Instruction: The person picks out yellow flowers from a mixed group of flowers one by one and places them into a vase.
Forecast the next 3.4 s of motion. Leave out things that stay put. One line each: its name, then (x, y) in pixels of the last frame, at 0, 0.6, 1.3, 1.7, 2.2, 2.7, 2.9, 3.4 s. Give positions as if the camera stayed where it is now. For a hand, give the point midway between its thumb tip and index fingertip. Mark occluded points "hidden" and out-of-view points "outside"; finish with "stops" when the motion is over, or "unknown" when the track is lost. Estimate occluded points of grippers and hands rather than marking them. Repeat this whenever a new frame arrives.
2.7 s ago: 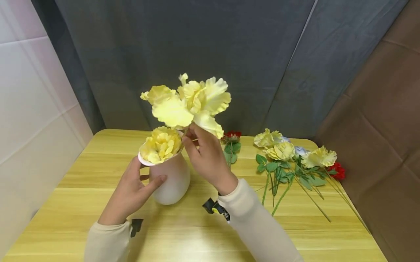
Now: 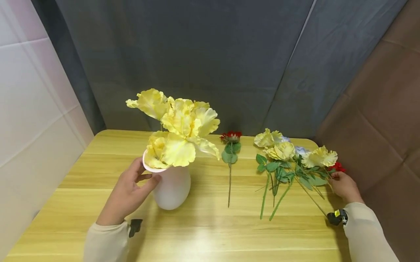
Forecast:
white vase: (171, 184) (170, 187) (172, 191) (176, 193) (177, 193) (177, 194) (177, 194) hidden
yellow flower: (320, 157) (324, 148) (343, 120) (337, 116) (338, 116) (326, 111) (318, 108) hidden
left hand: (151, 166) (148, 165) (152, 168) (159, 168) stops
right hand: (320, 177) (322, 170) (307, 143) (289, 137) (272, 123) (258, 117) (250, 118) unknown

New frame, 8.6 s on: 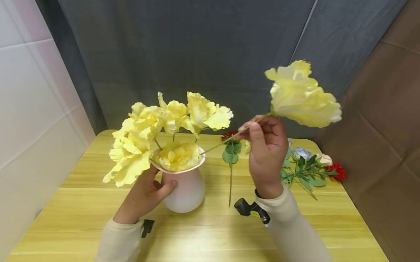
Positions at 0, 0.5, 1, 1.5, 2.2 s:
yellow flower: (303, 96) (242, 111) (225, 135) (221, 139) (221, 139)
right hand: (243, 122) (206, 137) (195, 150) (229, 157) (265, 153)

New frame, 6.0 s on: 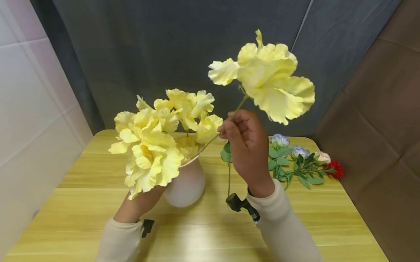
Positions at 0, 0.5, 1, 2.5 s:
white vase: hidden (184, 179) (184, 178) (182, 170)
yellow flower: (268, 80) (227, 100) (210, 134) (194, 127)
right hand: (218, 120) (202, 139) (194, 166) (245, 167)

